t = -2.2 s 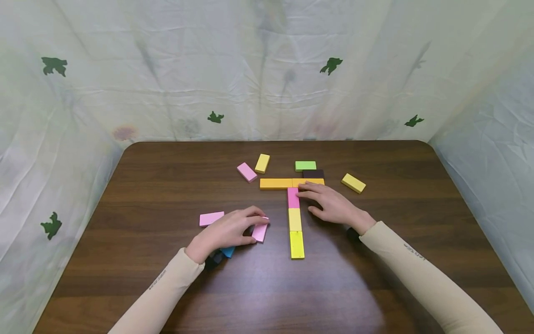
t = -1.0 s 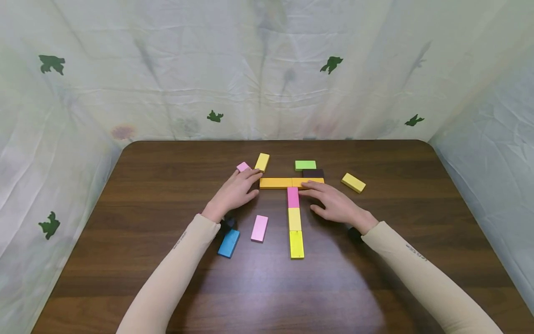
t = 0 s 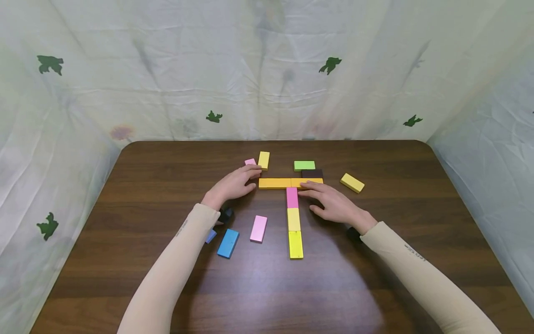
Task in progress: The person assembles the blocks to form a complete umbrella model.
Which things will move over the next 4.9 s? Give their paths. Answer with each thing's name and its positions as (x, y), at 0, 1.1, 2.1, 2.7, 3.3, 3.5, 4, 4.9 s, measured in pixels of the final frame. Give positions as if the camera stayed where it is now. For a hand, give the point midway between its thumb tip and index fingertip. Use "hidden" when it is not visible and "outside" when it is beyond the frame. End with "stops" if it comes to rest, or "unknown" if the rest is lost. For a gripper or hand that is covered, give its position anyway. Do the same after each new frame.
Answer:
left hand: (251, 178) (244, 184) (259, 187) (259, 189) (260, 189) (261, 189) (269, 191) (278, 188)

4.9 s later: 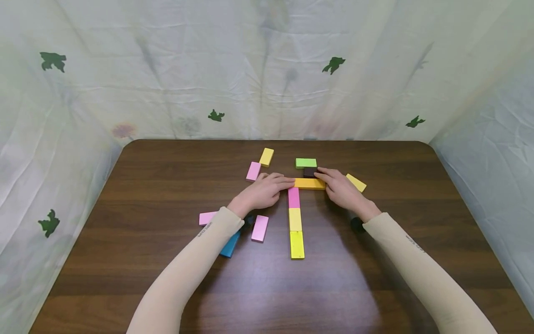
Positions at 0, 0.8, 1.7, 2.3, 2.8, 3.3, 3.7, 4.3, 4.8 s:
dark brown block: (312, 172) (318, 169) (320, 170) (324, 170) (330, 172) stops
yellow block: (356, 182) (356, 182) (356, 182) (356, 182) (356, 182) (356, 182) (356, 182) (353, 182) (347, 173)
right hand: (312, 178) (316, 173) (317, 166) (319, 169) (325, 171) (325, 173) (337, 176) (342, 181) (336, 171)

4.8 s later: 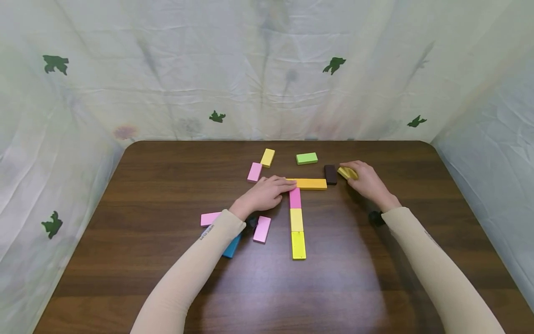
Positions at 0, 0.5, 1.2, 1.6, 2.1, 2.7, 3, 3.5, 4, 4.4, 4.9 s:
green block: (307, 159) (307, 159) (307, 159) (307, 159) (307, 159) (307, 159) (307, 158) (305, 151) stops
yellow block: (348, 173) (339, 159) (327, 149) (324, 154) (323, 156) stops
right hand: (337, 172) (328, 157) (317, 148) (315, 150) (316, 154) (313, 155) (310, 158) (309, 154) stops

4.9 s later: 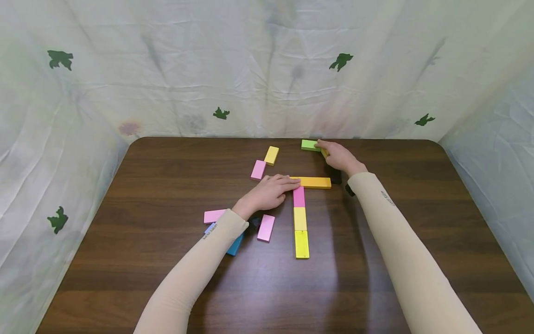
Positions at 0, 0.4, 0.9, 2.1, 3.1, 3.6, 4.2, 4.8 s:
right hand: (314, 150) (318, 152) (318, 154) (315, 150) (322, 158) (322, 158) (315, 152) (313, 153)

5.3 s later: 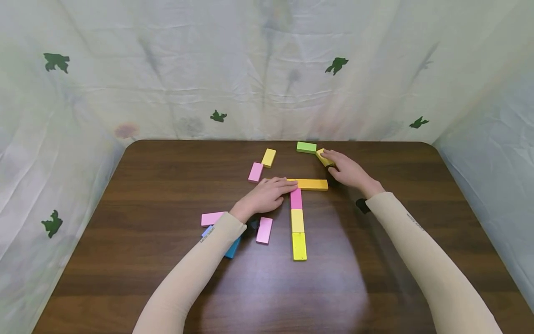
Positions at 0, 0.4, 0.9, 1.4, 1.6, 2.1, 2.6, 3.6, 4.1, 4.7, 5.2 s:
yellow block: (269, 158) (269, 158) (269, 158) (269, 158) (269, 158) (269, 157) (269, 157) (271, 156) (277, 153) (283, 149) (287, 147)
left hand: (283, 192) (284, 192) (277, 184) (262, 170) (260, 168) (259, 168) (260, 166) (262, 162) (266, 160) (272, 157) (276, 155)
right hand: (317, 161) (320, 174) (319, 185) (319, 190) (318, 191) (312, 193) (300, 196) (299, 197) unknown

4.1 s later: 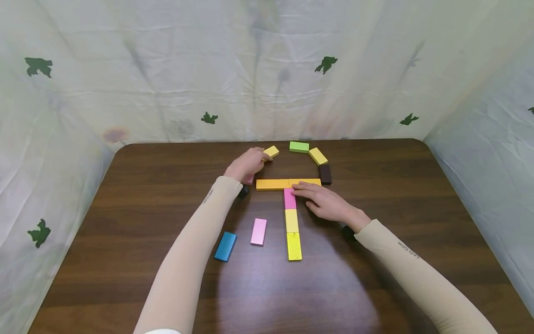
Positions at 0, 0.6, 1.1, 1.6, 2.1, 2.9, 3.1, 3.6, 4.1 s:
yellow block: (270, 153) (276, 149) stops
left hand: (259, 161) (265, 157) (269, 156) (271, 153) (271, 153) (254, 153) (248, 158) (242, 172) (240, 174)

